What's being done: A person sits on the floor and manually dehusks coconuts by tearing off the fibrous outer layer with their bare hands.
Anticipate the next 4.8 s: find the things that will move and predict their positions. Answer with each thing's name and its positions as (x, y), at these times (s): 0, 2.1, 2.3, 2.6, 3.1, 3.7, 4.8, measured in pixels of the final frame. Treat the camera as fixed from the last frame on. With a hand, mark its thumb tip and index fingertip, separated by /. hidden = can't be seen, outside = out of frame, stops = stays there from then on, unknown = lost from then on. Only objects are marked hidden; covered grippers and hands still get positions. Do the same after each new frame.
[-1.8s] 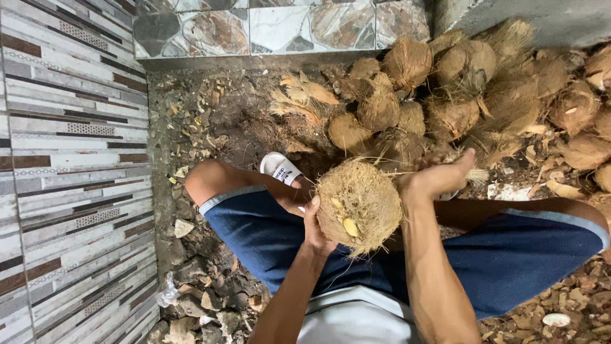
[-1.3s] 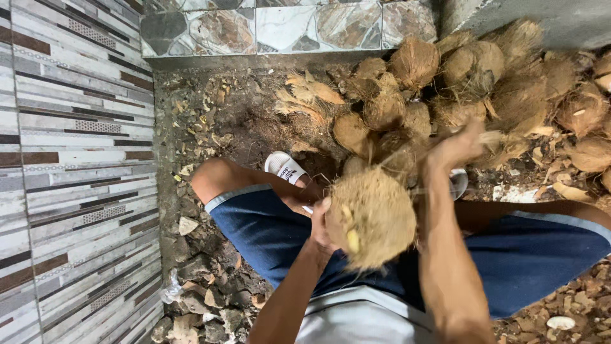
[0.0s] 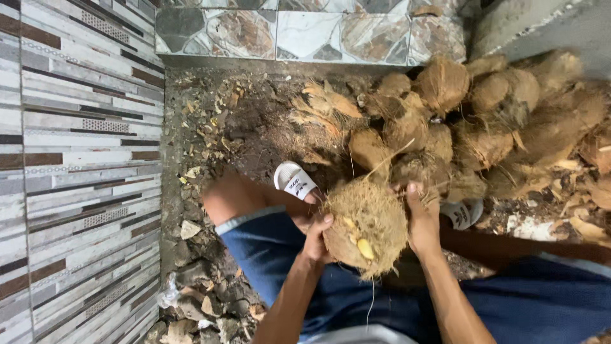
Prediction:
sprouted fibrous coconut: (365, 226) hidden (347, 205) (348, 194) (383, 230) (378, 244) (395, 263)
right hand: (421, 197)/(411, 201) (315, 126)/(319, 99) (324, 120)/(332, 99) (395, 167)/(370, 164) (429, 260)/(414, 204) (459, 298)/(446, 238) (448, 255)/(432, 262)

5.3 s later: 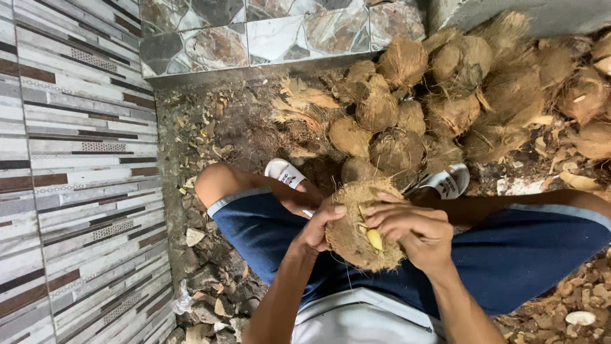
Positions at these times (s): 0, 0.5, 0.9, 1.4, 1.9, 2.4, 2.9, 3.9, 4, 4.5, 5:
sprouted fibrous coconut: (366, 226) (365, 223) (361, 222) (364, 225) (364, 225) (366, 225) (365, 230) (361, 220) (357, 222) (359, 203) (357, 216)
tuft of coconut husk fibers: hidden hidden hidden hidden (399, 202) (403, 184) (403, 176) (497, 152) (530, 152) (406, 167) (384, 166)
left hand: (349, 208)/(357, 194) (347, 204)/(357, 194) (343, 209)/(352, 196) (347, 211)/(355, 196) (345, 214)/(350, 195) (349, 215)/(349, 195) (352, 212)/(351, 190) (324, 215)/(347, 205) (318, 214)/(341, 206) (302, 195)/(340, 188) (317, 189)/(336, 192)
right hand: (388, 235)/(377, 231) (405, 197)/(393, 214) (396, 230)/(378, 204) (398, 201)/(387, 216) (404, 206)/(384, 191) (408, 186)/(398, 189) (403, 181)/(391, 183) (502, 161)/(494, 157) (536, 163)/(540, 152) (403, 181)/(402, 172) (379, 166)/(388, 158)

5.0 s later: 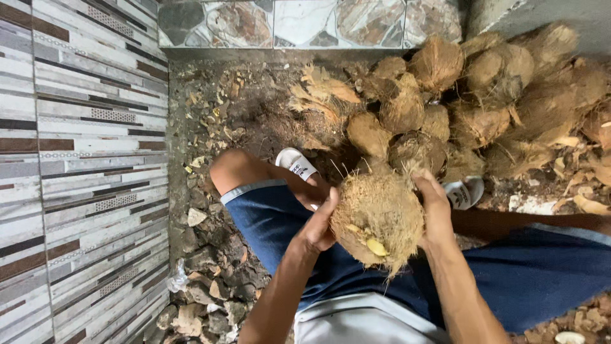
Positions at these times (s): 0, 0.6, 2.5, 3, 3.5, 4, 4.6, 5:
sprouted fibrous coconut: (376, 218) (353, 204) hidden (338, 188) (350, 181) (378, 202) (383, 210) (380, 213)
tuft of coconut husk fibers: (412, 170) (389, 160) (325, 77) (331, 65) (331, 65) (331, 65) hidden hidden
left hand: (339, 186)/(354, 190) (318, 184)/(329, 181) unknown
right hand: (410, 170)/(416, 162) (400, 156)/(394, 145) (306, 107)/(318, 87) (322, 96)/(324, 99) (381, 182)/(375, 158) (419, 206)/(405, 194) (438, 195)/(419, 206) (428, 219)/(403, 211)

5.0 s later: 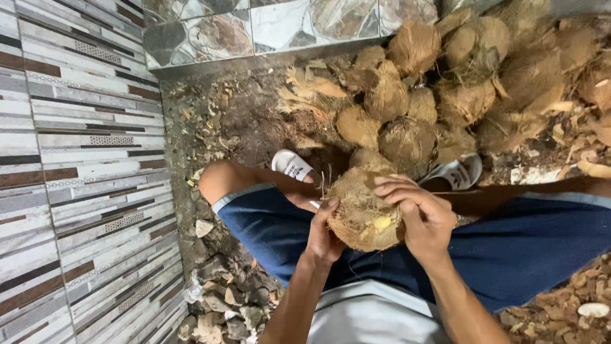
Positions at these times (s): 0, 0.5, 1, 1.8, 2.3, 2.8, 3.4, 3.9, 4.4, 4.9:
sprouted fibrous coconut: (367, 208) (365, 208) (365, 209) (376, 212) (367, 207) (372, 216) (369, 215) (372, 227) (372, 219) (376, 224)
left hand: (339, 198)/(349, 194) (337, 195)/(348, 192) (341, 197)/(342, 191) (354, 213)/(360, 188) (342, 199)/(353, 192) (353, 205)/(363, 195) (345, 206)/(360, 201) (344, 220)/(358, 203) (347, 225)/(365, 207) (356, 221)/(370, 213)
right hand: (404, 208)/(383, 204) (398, 207)/(390, 206) (412, 188)/(398, 201) (429, 203)/(410, 220) (397, 237)/(376, 215) (419, 197)/(397, 214) (394, 221)/(375, 215) (424, 197)/(399, 218) (396, 230)/(374, 208) (436, 204)/(430, 224)

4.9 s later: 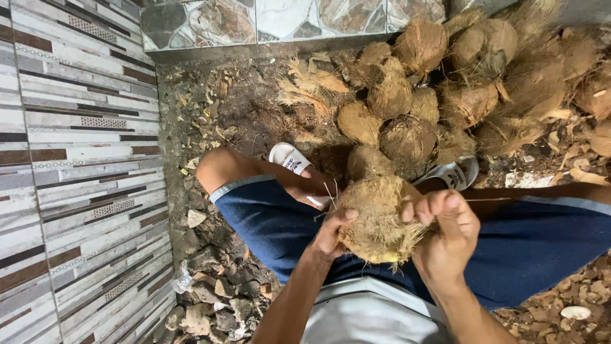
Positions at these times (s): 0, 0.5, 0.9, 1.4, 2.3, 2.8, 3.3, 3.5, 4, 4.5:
sprouted fibrous coconut: (379, 219) (373, 216) (379, 217) (378, 215) (385, 221) (383, 222) (369, 223) (375, 233) (347, 196) (351, 196)
tuft of coconut husk fibers: hidden hidden (411, 210) hidden hidden hidden (444, 169) (425, 161) (392, 148) (367, 138)
left hand: (357, 215)/(371, 207) (353, 217)/(364, 202) (352, 228)/(363, 206) (348, 234)/(364, 208) (345, 224)/(364, 217) (348, 220)/(367, 208) (336, 223)/(346, 198) (342, 231)/(345, 236) (315, 190)/(328, 179) (326, 204)/(333, 197)
right hand: (445, 200)/(436, 220) (438, 215)/(408, 231) (469, 178)/(454, 207) (455, 182)/(428, 212) (473, 158)/(444, 193) (487, 160)/(463, 182) (430, 164)/(440, 191) (460, 141)/(447, 163) (382, 153)/(386, 171) (353, 134)/(361, 159)

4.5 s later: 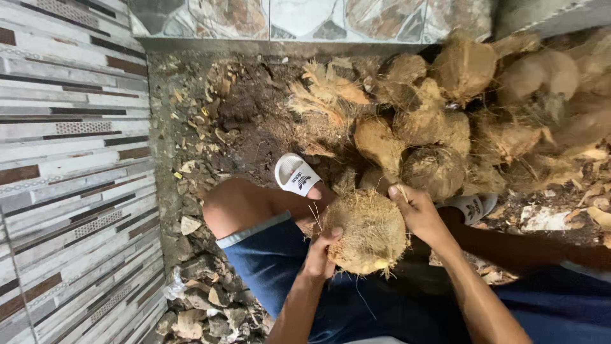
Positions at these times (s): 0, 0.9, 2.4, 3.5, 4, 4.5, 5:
sprouted fibrous coconut: (365, 231) (371, 256) (362, 259) (391, 295) (388, 298) (391, 290) (385, 292)
tuft of coconut husk fibers: (401, 191) (334, 59) hidden hidden hidden hidden hidden
left hand: (338, 240)/(344, 228) (350, 285)/(349, 269) (332, 248)/(342, 225) (355, 266)/(369, 249) (366, 273)/(372, 245) (380, 271)/(351, 240) (363, 271)/(370, 252)
right hand: (385, 185)/(392, 215) (326, 86)/(331, 73) (420, 249)/(375, 209) outside/(425, 295) outside/(407, 338) (453, 299)/(426, 310) (427, 343)/(413, 341)

